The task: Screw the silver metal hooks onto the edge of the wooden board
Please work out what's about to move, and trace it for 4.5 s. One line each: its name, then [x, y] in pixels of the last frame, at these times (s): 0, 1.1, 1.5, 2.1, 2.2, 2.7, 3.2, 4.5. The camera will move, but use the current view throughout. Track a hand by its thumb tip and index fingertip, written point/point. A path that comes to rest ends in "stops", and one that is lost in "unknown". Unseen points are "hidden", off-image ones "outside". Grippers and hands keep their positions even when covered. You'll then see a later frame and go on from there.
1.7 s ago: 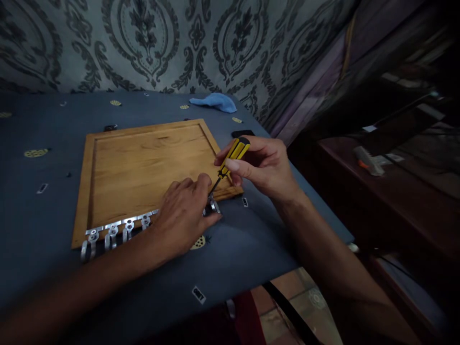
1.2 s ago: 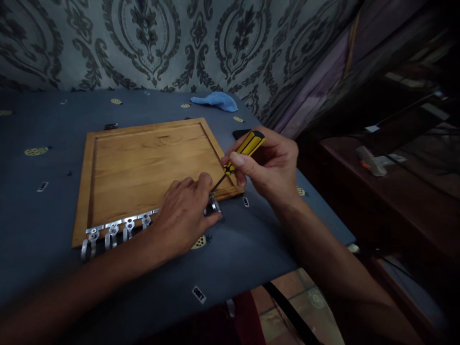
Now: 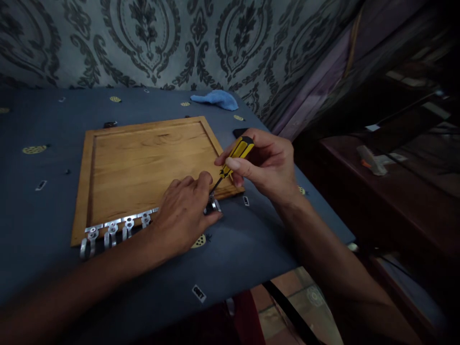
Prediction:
right hand: [222, 162]/[232, 162] [232, 153]/[229, 147] [225, 157]/[225, 152] [219, 171]/[229, 160] [216, 173]/[233, 163] [224, 168]/[223, 154] [227, 158]/[228, 155] [220, 170]/[230, 164]

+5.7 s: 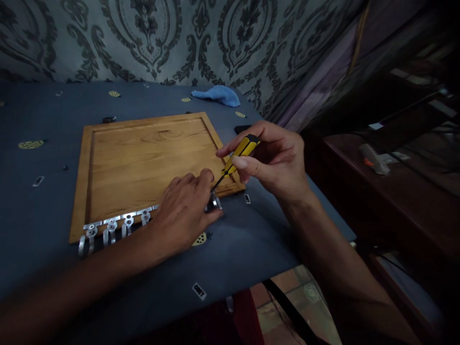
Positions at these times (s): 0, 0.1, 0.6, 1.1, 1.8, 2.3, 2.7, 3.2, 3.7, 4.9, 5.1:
yellow and black screwdriver: [236, 159] [235, 158] [238, 160] [239, 155] [239, 161] [238, 160] [236, 160] [234, 159] [234, 160] [236, 163] [245, 155]
right hand: [227, 159]/[236, 155] [227, 162]/[235, 153] [229, 165]/[240, 156] [241, 143]/[233, 140] [229, 160]/[241, 155] [229, 159]/[236, 156] [232, 159]/[228, 150] [233, 159]/[224, 149] [229, 164]/[224, 153] [227, 172]/[233, 163] [239, 151]/[250, 151]

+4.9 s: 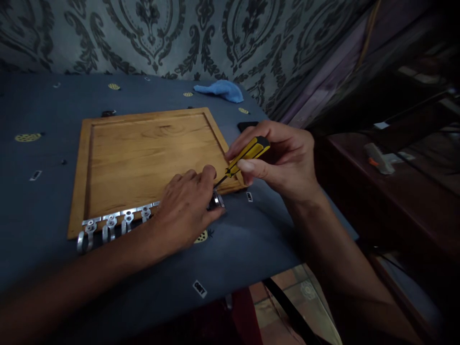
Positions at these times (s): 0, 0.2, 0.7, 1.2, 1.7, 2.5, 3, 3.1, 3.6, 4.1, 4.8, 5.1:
yellow and black screwdriver: [242, 159] [252, 150] [244, 156] [239, 156] [240, 155] [241, 159] [241, 158] [243, 160] [240, 159] [244, 156] [240, 156] [241, 160]
right hand: [233, 168]/[239, 158] [246, 146]/[257, 146] [233, 154]/[248, 156] [240, 156]/[225, 141] [239, 157]/[228, 144] [234, 169]/[233, 155] [235, 164]/[235, 155] [233, 166]/[239, 159] [234, 166]/[233, 155] [234, 163]/[251, 151] [235, 157]/[226, 144] [226, 169]/[240, 163]

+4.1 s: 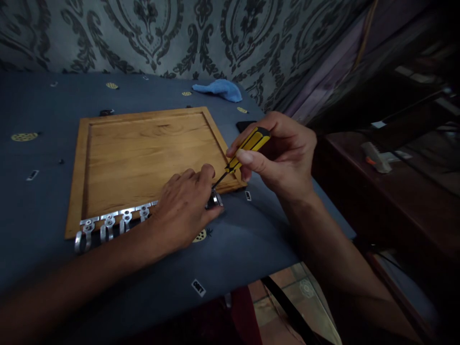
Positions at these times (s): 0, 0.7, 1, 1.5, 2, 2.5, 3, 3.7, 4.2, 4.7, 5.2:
right hand: [232, 161]/[250, 149] [233, 155]/[224, 143] [224, 167]/[239, 161] [223, 172]/[232, 161] [223, 168]/[244, 161] [222, 171]/[237, 160] [226, 169]/[229, 156] [221, 170]/[243, 162] [230, 165]/[226, 154] [224, 174]/[230, 161] [223, 173]/[232, 163]

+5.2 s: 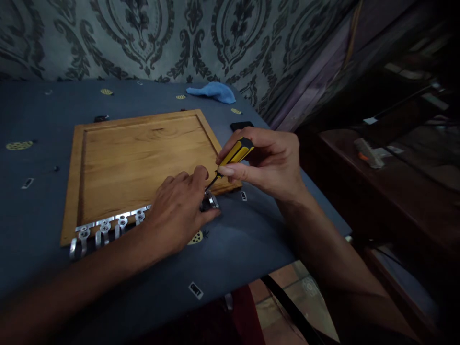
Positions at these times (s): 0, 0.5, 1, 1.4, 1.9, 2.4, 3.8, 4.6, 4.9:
yellow and black screwdriver: [230, 161] [232, 159] [234, 157] [235, 156] [236, 142] [258, 134] [260, 181] [258, 187] [260, 189]
left hand: [212, 208]/[206, 186] [210, 209]/[204, 184] [209, 209]/[204, 184] [206, 210]/[203, 183] [180, 195]/[168, 164] outside [79, 175]/[77, 162] [132, 189]/[143, 173] [214, 209]/[235, 200]
right hand: [212, 175]/[223, 165] [213, 174]/[225, 162] [213, 169]/[229, 161] [214, 166]/[229, 160] [225, 144]/[235, 140] [271, 144]/[269, 133] [261, 205]/[254, 196] [264, 209]/[256, 199] [245, 231]/[233, 213]

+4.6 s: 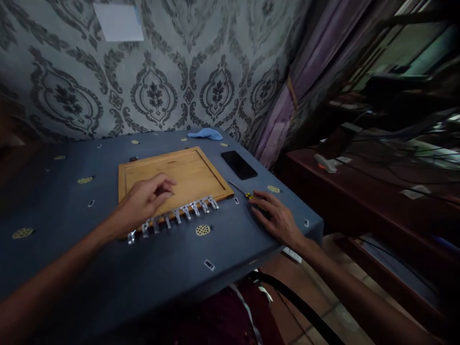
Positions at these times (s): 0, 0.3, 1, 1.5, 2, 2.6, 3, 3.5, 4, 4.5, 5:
small dark screw: hidden hidden [225, 189] [221, 188] [222, 198] [219, 207] [219, 207] hidden hidden hidden hidden
left hand: [170, 192]/[173, 186] [215, 195]/[225, 191] [222, 186]/[224, 189] [218, 185]/[222, 187] [210, 194]/[214, 193] [210, 198]/[214, 197] [211, 198]/[215, 198] [210, 195]/[214, 199] [208, 196]/[208, 192] [211, 213]/[210, 192] [211, 212]/[211, 196]
right hand: [253, 208]/[247, 203] [232, 206]/[224, 196] [224, 189]/[223, 196] [220, 188]/[221, 194] [223, 198]/[223, 204] [220, 206]/[220, 209] [220, 206]/[220, 209] [223, 201]/[222, 204] [224, 199]/[221, 202] [220, 198]/[208, 199] [221, 196]/[210, 195]

